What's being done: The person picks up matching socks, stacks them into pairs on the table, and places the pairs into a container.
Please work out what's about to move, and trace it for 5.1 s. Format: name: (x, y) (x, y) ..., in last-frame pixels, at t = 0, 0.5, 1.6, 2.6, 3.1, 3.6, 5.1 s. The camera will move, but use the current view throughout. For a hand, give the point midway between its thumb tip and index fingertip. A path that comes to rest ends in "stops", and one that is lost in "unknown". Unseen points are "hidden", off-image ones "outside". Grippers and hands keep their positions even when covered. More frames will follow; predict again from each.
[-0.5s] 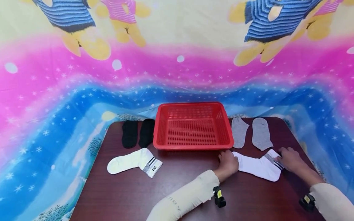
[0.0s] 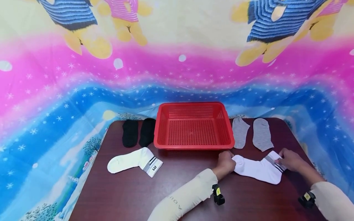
white sock with black stripes: (259, 169) (257, 171) (212, 167) (198, 165) stops
right hand: (282, 160) (280, 162) (237, 161) (223, 159) (224, 160) (223, 160) (154, 163)

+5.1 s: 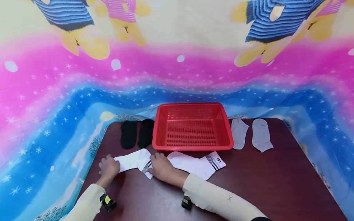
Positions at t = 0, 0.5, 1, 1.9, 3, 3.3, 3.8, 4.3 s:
white sock with black stripes: (133, 160) (133, 161) (134, 165) (177, 175) (200, 182) stops
right hand: (152, 165) (153, 166) (155, 166) (200, 181) (224, 185) (225, 183) (224, 196) (224, 194)

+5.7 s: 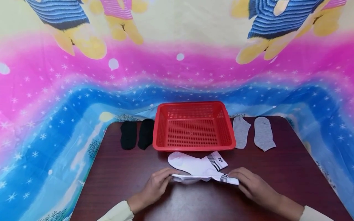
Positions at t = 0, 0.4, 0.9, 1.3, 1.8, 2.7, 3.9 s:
white sock with black stripes: (204, 177) (203, 175) (202, 174) (202, 176) (201, 174) (198, 166) (198, 166)
left hand: (178, 176) (178, 173) (177, 170) (175, 168) (174, 167) (172, 157) (173, 157)
right hand: (234, 181) (235, 175) (235, 170) (233, 169) (229, 164) (225, 158) (224, 160)

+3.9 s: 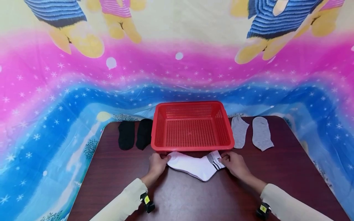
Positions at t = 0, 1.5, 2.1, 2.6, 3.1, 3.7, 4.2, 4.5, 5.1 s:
white sock with black stripes: (196, 166) (198, 173) (200, 178) (200, 172) (198, 156) (195, 139) (193, 129) stops
left hand: (171, 157) (177, 165) (178, 169) (175, 159) (172, 141) (170, 127) (168, 119) (169, 118) (172, 122)
right hand: (223, 159) (222, 166) (224, 172) (226, 163) (226, 148) (223, 130) (218, 120) (214, 119) (212, 121)

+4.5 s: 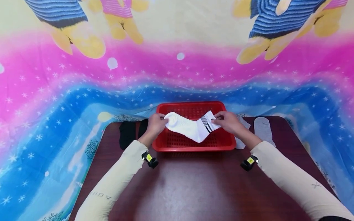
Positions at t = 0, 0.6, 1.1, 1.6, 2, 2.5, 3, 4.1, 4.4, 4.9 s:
grey ankle sock: (241, 136) (241, 136) (241, 136) (241, 136) (241, 136) (241, 136) (241, 136) (238, 137) (238, 148) (224, 164)
left hand: (170, 119) (173, 123) (171, 126) (174, 130) (175, 130) (170, 132) (169, 150) (164, 150) stops
right hand: (215, 120) (213, 121) (213, 126) (212, 129) (212, 130) (218, 119) (244, 140) (237, 160) (233, 170) (208, 181)

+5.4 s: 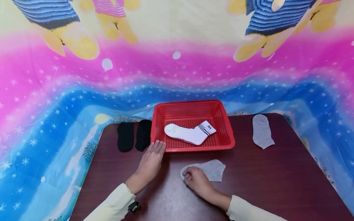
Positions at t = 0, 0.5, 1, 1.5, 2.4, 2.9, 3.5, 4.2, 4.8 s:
grey ankle sock: (207, 171) (201, 168) (205, 172) (204, 171) (204, 177) (205, 172) (200, 172) (198, 169) (197, 170)
left hand: (164, 150) (183, 168) (191, 183) (189, 182) (189, 179) (185, 170) (183, 170) stops
right hand: (187, 180) (198, 180) (222, 180) (220, 178) (223, 177) (221, 164) (216, 164) stops

